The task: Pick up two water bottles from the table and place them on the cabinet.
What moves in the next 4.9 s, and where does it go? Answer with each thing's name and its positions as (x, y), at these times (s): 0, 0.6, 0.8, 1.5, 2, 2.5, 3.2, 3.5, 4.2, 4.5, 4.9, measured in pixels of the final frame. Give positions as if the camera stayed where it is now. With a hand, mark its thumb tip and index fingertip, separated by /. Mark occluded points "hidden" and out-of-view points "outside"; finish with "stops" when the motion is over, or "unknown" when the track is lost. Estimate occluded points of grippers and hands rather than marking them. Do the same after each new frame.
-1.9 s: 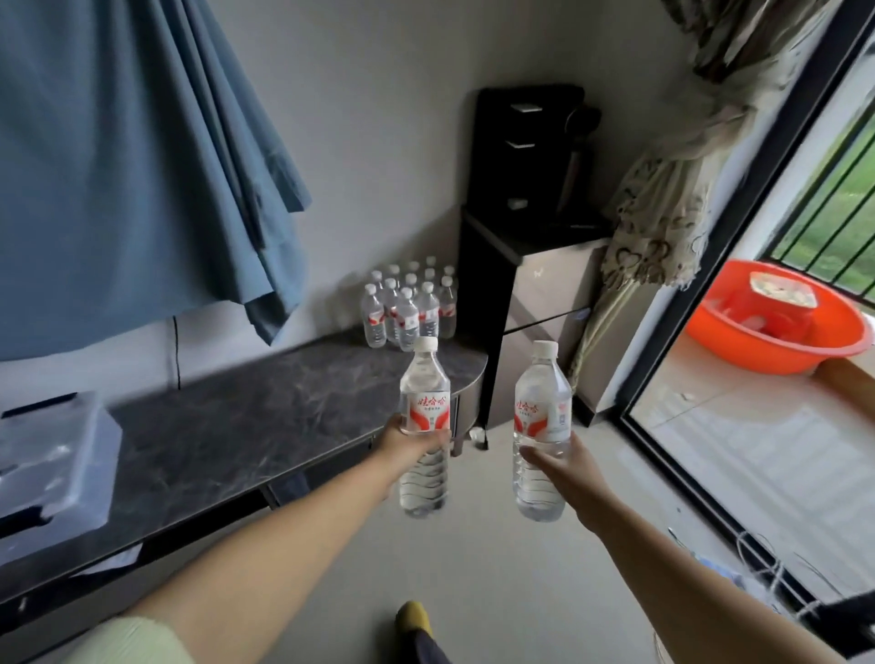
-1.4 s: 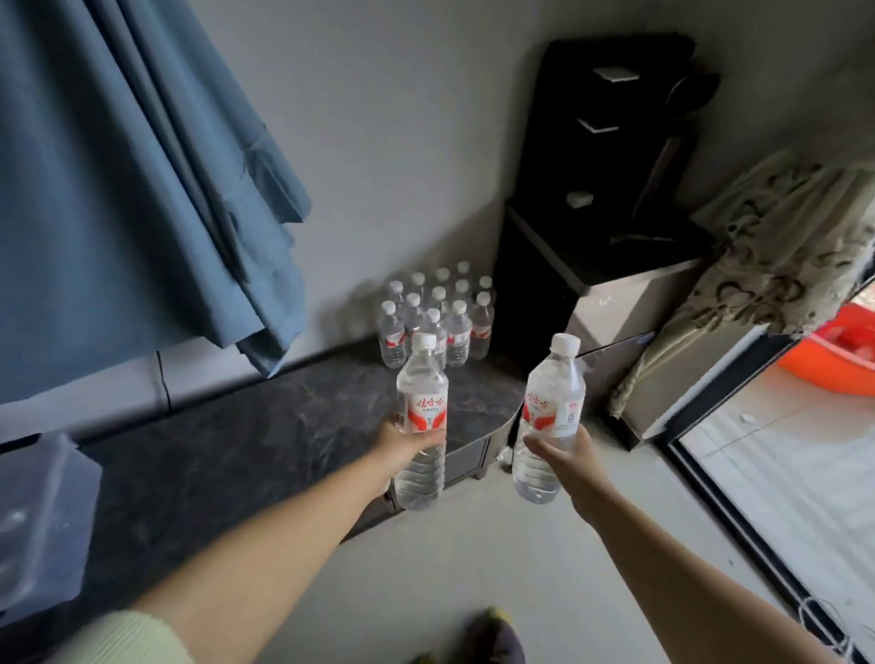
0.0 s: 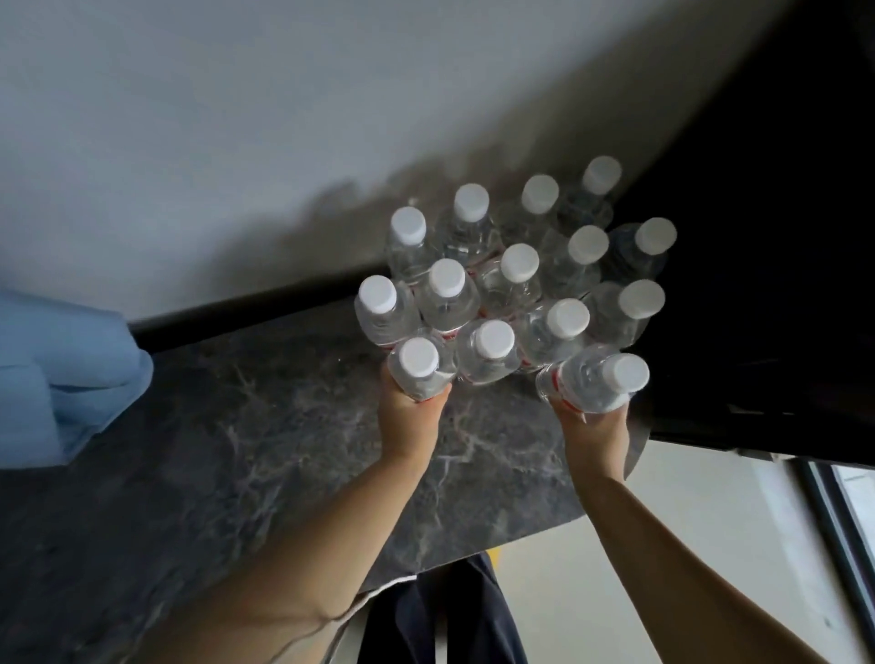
left hand: (450, 378)/(410, 356) (438, 405)/(387, 350) (452, 389)/(386, 310) (377, 50)/outside outside unknown
right hand: (551, 385)/(597, 370) (566, 411)/(646, 382) (595, 412)/(700, 352) (546, 43)/outside outside/(29, 253) unknown

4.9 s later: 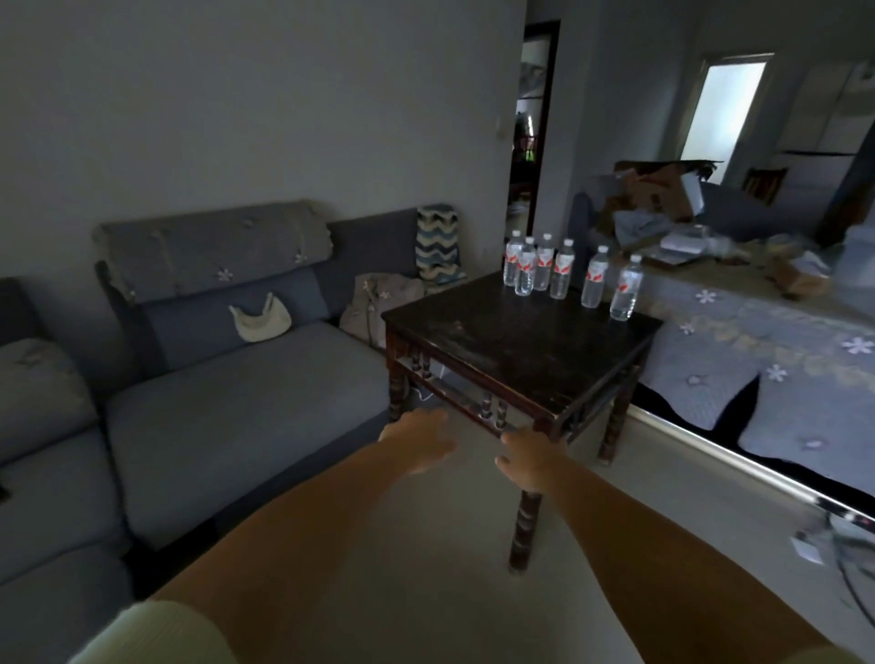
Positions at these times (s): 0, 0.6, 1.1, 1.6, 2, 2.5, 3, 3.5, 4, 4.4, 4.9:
clear water bottle with red label: (525, 268) (525, 268) (525, 268) (525, 268) (525, 268) (524, 269) (531, 276) (535, 294) (561, 303) (612, 353) (684, 561)
clear water bottle with red label: (626, 289) (626, 289) (626, 289) (626, 289) (626, 289) (631, 290) (615, 293) (586, 311) (599, 329) (643, 398) outside
left hand: (453, 441)/(443, 419) (490, 338)/(481, 329) (494, 308)/(490, 303) (503, 301)/(500, 298) (527, 287)/(518, 284) (534, 276)/(511, 273) (539, 283)/(526, 284) (541, 302)/(534, 301) (564, 314)/(565, 312) (609, 369)/(620, 365) (672, 589)/(703, 584)
right hand: (496, 455)/(505, 442) (522, 352)/(528, 349) (524, 320)/(532, 321) (552, 312)/(560, 315) (594, 306)/(609, 312) (613, 298)/(637, 303) (600, 301)/(623, 304) (571, 321)/(594, 324) (583, 340)/(614, 345) (622, 406)/(666, 424) outside

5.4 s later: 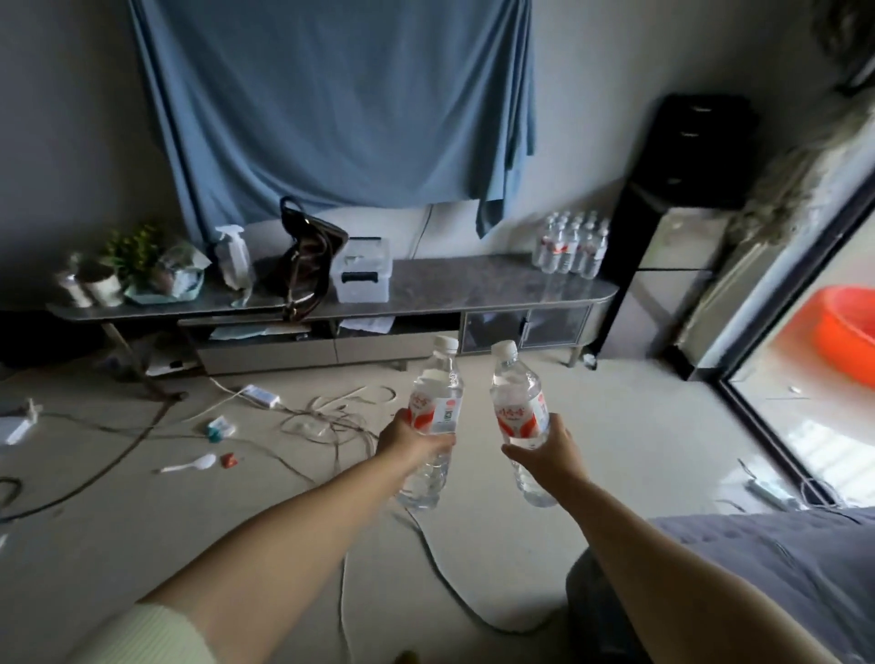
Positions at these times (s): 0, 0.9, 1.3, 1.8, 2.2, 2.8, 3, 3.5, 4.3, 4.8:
clear water bottle with red label: (432, 423) (524, 305) (576, 265) (576, 237) (570, 225) (590, 224) (588, 231) (580, 254) stops
clear water bottle with red label: (524, 423) (587, 321) (629, 280) (624, 243) (618, 232) (638, 226) (634, 234) (613, 260) stops
left hand: (458, 437)/(431, 421) (540, 320)/(528, 311) (589, 280)/(578, 273) (586, 248)/(576, 247) (579, 235)/(567, 233) (598, 233)/(583, 233) (595, 245)/(585, 239) (588, 263)/(572, 261) (584, 259)/(565, 255) (597, 194)/(580, 190)
right hand: (503, 450)/(533, 423) (567, 337)/(594, 330) (612, 295)/(633, 290) (607, 254)/(625, 252) (602, 241)/(619, 241) (626, 234)/(637, 235) (624, 243)/(633, 242) (600, 264)/(609, 269) (612, 266)/(624, 260) (623, 205)/(626, 198)

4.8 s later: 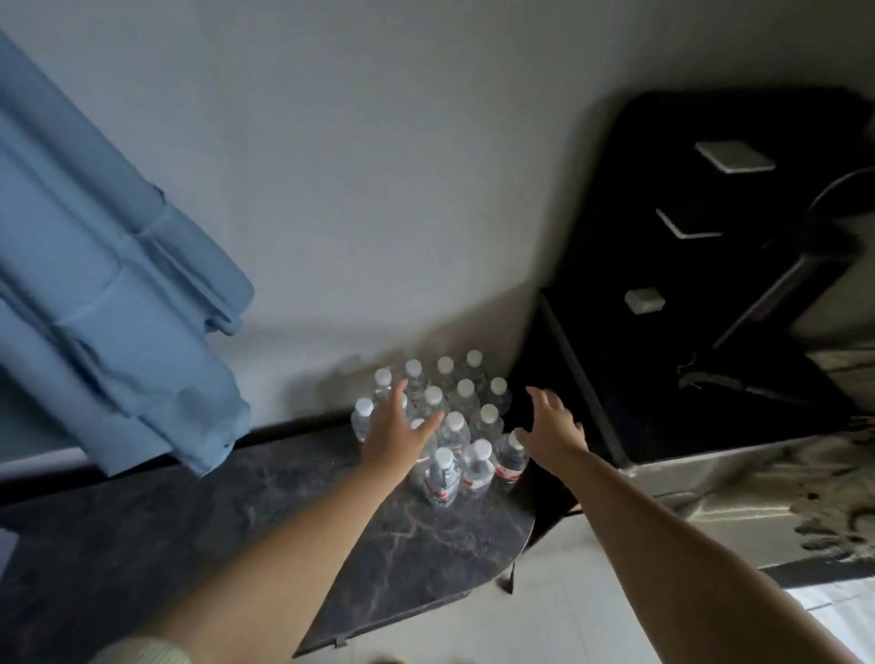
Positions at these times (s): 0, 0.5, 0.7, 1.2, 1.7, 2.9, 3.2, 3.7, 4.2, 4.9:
left hand: (441, 411)/(405, 379) (373, 381)/(345, 338) (290, 411)/(259, 376) outside unknown
right hand: (516, 426)/(530, 384) (430, 375)/(428, 342) (368, 395)/(361, 359) outside unknown

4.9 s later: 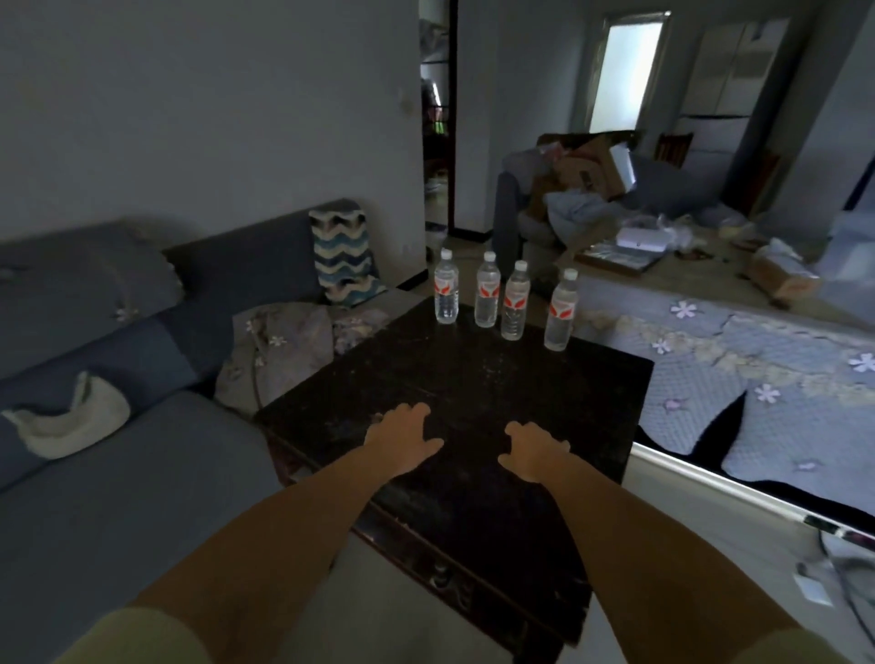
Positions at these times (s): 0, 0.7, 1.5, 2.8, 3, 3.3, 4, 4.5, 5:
clear water bottle with red label: (515, 301) (515, 301) (517, 295) (524, 367) (566, 388) (626, 456) outside hidden hidden
clear water bottle with red label: (561, 311) (561, 311) (564, 307) (574, 400) (620, 441) (697, 566) hidden hidden hidden
left hand: (441, 438)/(425, 408) (490, 343)/(484, 329) (528, 316)/(516, 294) (529, 388)/(535, 368) (568, 414)/(581, 390) (627, 489)/(649, 466) outside unknown
right hand: (500, 454)/(509, 429) (516, 354)/(534, 349) (544, 319)/(574, 314) (551, 407)/(591, 412) (592, 440)/(644, 457) (655, 546)/(734, 598) unknown

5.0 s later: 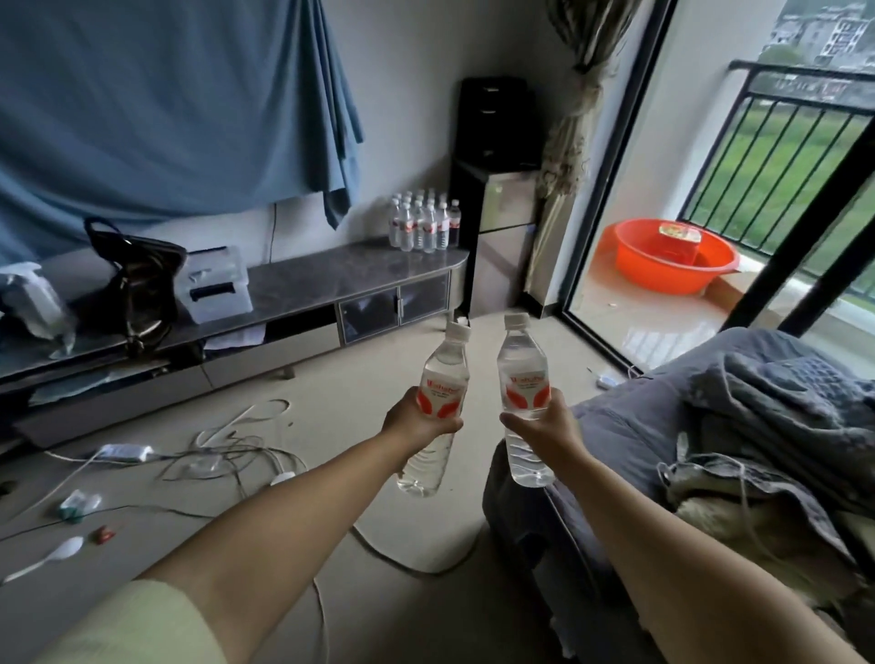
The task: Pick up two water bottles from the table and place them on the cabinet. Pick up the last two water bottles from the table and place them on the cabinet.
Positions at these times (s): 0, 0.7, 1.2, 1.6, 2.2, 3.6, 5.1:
clear water bottle with red label: (436, 408) (446, 305) (407, 252) (396, 231) (406, 213) (394, 233) (406, 175)
clear water bottle with red label: (525, 400) (506, 289) (449, 245) (438, 221) (439, 209) (420, 234) (414, 182)
left hand: (464, 422)/(446, 403) (467, 307)/(449, 303) (423, 256)/(411, 251) (408, 234)/(398, 233) (418, 212)/(409, 218) (401, 240)/(390, 229) (410, 177)/(403, 179)
right hand: (500, 417)/(526, 397) (491, 304)/(507, 293) (436, 255)/(450, 250) (427, 233)/(438, 229) (429, 216)/(437, 216) (409, 237)/(426, 239) (429, 179)/(436, 179)

